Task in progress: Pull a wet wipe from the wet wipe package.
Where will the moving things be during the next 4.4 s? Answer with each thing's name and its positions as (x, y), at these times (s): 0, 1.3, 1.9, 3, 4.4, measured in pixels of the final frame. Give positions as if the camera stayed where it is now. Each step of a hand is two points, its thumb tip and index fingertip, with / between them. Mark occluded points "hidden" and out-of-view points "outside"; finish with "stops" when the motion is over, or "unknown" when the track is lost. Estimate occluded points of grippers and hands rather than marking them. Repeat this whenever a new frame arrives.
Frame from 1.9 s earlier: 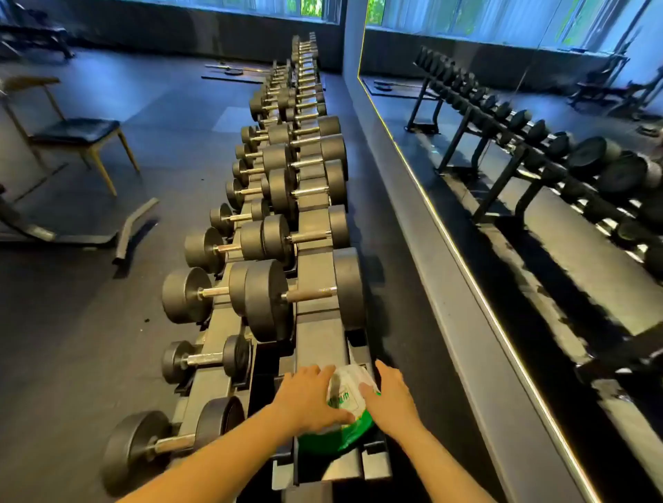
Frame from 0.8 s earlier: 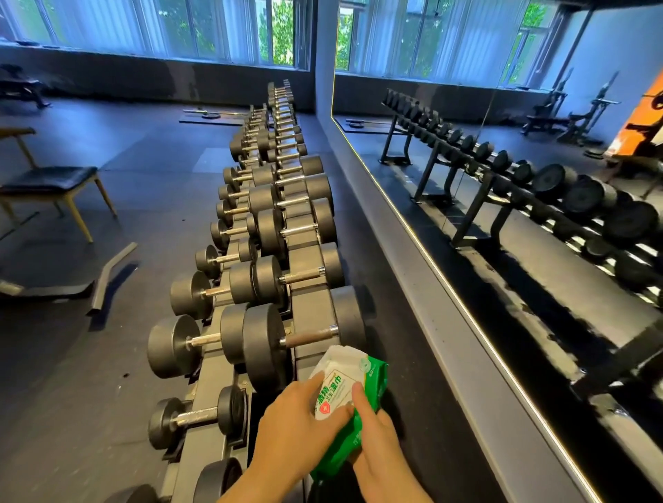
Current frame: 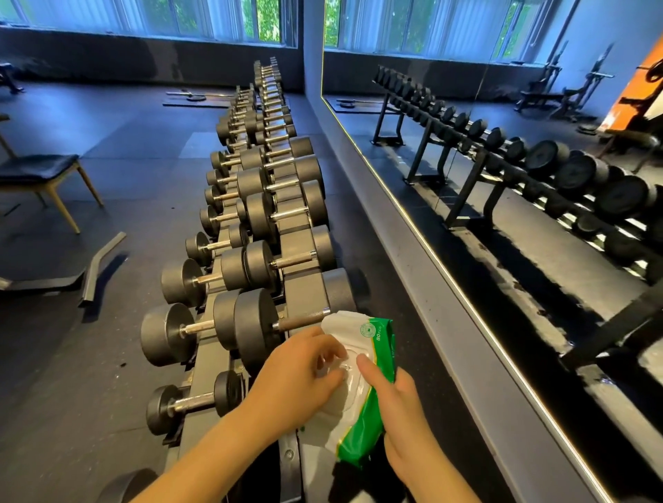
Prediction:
green and white wet wipe package: (354, 384) (373, 372) (363, 362) (366, 359) (356, 368)
left hand: (348, 364)/(350, 352) (337, 387)/(350, 386) (346, 366)/(349, 369) (338, 376)/(348, 375) (350, 361)/(343, 365)
right hand: (356, 362)/(354, 352) (377, 350)/(377, 353) (359, 354)/(371, 336) (364, 352)/(374, 332) (355, 361)/(365, 334)

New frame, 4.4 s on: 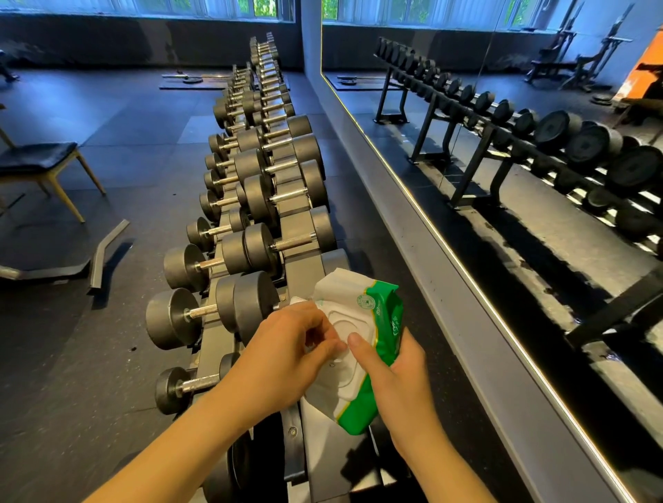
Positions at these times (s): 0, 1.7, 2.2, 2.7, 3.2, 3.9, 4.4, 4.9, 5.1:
green and white wet wipe package: (352, 347) (350, 379) (360, 368) (350, 371) (345, 373) (353, 375) (354, 367) (359, 364) (360, 362)
white wet wipe: hidden hidden (344, 372) (338, 362) (331, 372) (332, 380) (330, 381) (332, 369) (330, 366)
left hand: (345, 340)/(338, 345) (336, 356)/(341, 348) (337, 356)/(336, 366) (342, 335)/(342, 344) (325, 349)/(331, 362) (337, 377)/(322, 369) (330, 372)/(319, 382) (318, 350)/(325, 353) (319, 345)/(327, 352)
right hand: (351, 340)/(361, 313) (336, 375)/(342, 347) (352, 363)/(367, 335) (340, 354)/(353, 332) (339, 358)/(349, 337) (341, 361)/(363, 334) (343, 361)/(372, 329) (345, 353)/(380, 326) (349, 350)/(383, 324)

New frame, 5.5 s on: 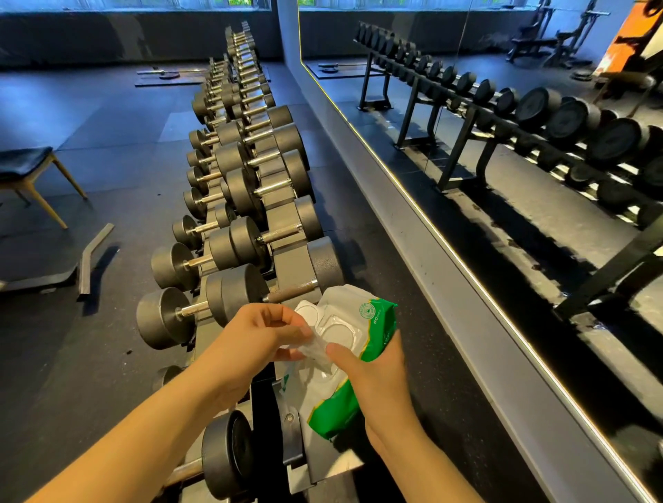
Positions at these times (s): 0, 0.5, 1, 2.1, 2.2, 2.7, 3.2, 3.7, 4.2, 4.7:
green and white wet wipe package: (342, 358) (344, 360) (330, 369) (353, 345) (349, 347) (346, 357) (336, 359) (342, 347) (332, 350) (326, 370)
white wet wipe: (315, 349) (328, 351) (319, 347) (328, 347) (322, 349) (339, 327) (334, 321) (345, 319) (335, 309) (329, 334)
left hand: (304, 334)/(310, 338) (328, 335)/(320, 341) (307, 330)/(309, 334) (325, 329)/(332, 336) (323, 332)/(332, 335) (326, 309)/(330, 315) (323, 297)/(328, 305) (331, 293)/(339, 300) (320, 284)/(320, 291) (309, 317)/(313, 329)
right hand: (327, 349)/(364, 312) (340, 347)/(364, 316) (318, 355)/(355, 318) (338, 325)/(393, 292) (327, 335)/(381, 292) (342, 347)/(371, 312) (318, 340)/(362, 307) (332, 329)/(399, 295) (345, 331)/(353, 315) (335, 336)/(329, 332)

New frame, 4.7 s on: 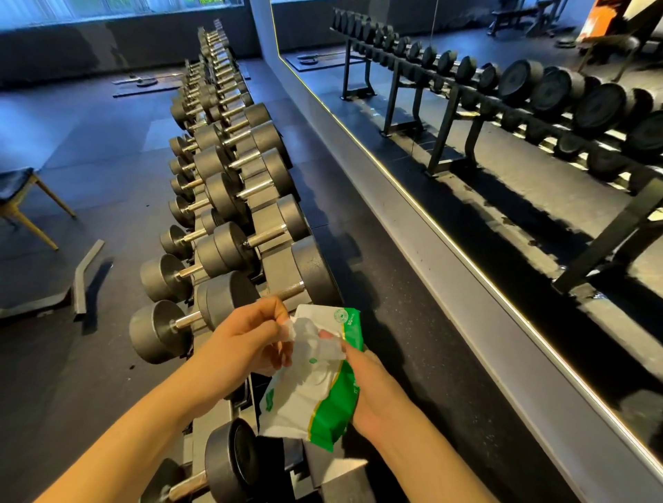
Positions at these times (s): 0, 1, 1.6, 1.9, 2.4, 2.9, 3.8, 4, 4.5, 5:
green and white wet wipe package: (313, 375) (324, 356) (331, 352) (331, 354) (316, 363) (331, 363) (318, 363) (319, 367) (321, 368) (329, 372)
white wet wipe: (308, 342) (297, 360) (308, 343) (296, 317) (282, 308) (248, 323) (225, 432) (233, 439) (237, 447) (230, 437)
left hand: (286, 326)/(289, 338) (294, 348)/(290, 356) (303, 332)/(302, 335) (275, 293)/(287, 298) (263, 274)/(274, 278) (222, 231)/(227, 247) (290, 356)/(287, 351) (280, 368)/(284, 362) (276, 370)/(285, 373) (286, 339)/(293, 365)
right hand: (318, 341)/(315, 335) (306, 363)/(348, 302) (324, 341)/(357, 312) (325, 349)/(352, 319) (312, 356)/(334, 320) (324, 350)/(355, 318) (307, 351)/(330, 318) (309, 355)/(340, 314) (311, 368)/(330, 330) (328, 353)/(336, 333)

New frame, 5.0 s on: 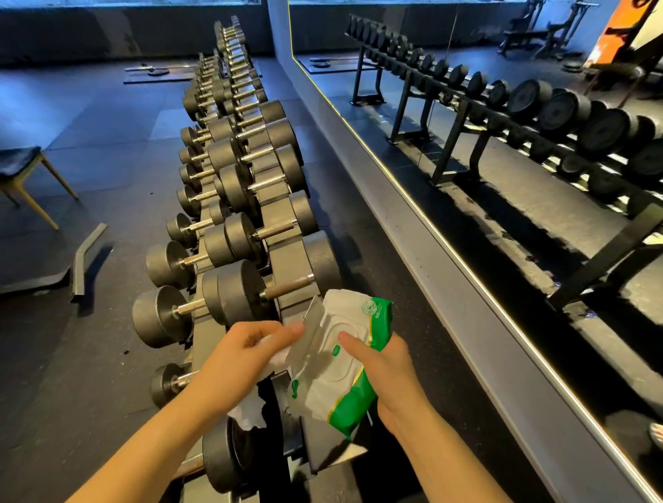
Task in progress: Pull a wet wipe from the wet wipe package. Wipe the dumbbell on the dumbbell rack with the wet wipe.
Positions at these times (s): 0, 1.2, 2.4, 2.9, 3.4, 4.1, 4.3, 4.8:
green and white wet wipe package: (338, 359) (331, 390) (339, 405) (350, 410) stops
white wet wipe: (249, 407) (245, 419) (207, 426) outside outside (207, 454) (217, 454) (214, 445)
left hand: (306, 320)/(309, 346) (310, 388)/(310, 381) (222, 395)/(237, 382) outside outside (204, 450)/(209, 448) (214, 467)/(220, 452) (210, 439)/(211, 453)
right hand: (339, 339)/(346, 322) (356, 355)/(348, 351) (369, 396)/(379, 392) (185, 487)/outside outside (217, 405)/(216, 409) stops

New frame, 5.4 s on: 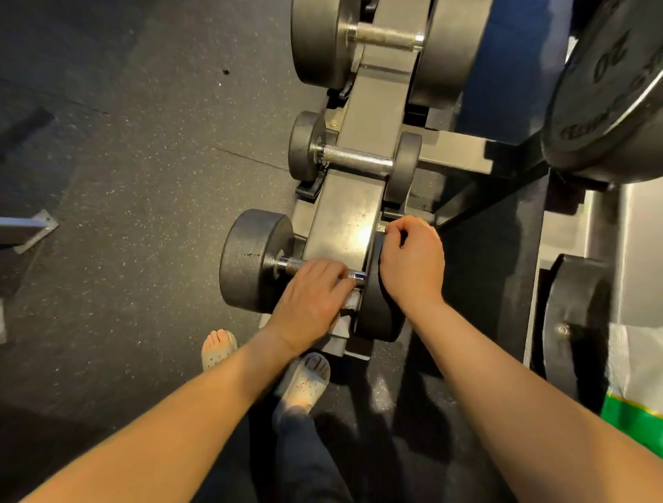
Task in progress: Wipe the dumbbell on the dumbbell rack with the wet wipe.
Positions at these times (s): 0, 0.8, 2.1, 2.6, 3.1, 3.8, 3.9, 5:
white wet wipe: (353, 274) (347, 279) (330, 275) (292, 271) (283, 265) (283, 256) (282, 260) (283, 278)
left hand: (340, 292)/(344, 279) (356, 286)/(356, 292) (344, 273)/(343, 281) (292, 269)/(292, 277) (280, 291)/(298, 280) (246, 216)/(248, 204) (275, 207)/(282, 204) (288, 222)/(290, 218)
right hand: (395, 226)/(383, 234) (395, 226)/(384, 236) (393, 225)/(384, 236) (394, 223)/(385, 234) (291, 298)/(289, 280) (284, 258)/(290, 264) (282, 272)/(286, 263) (285, 280)/(276, 287)

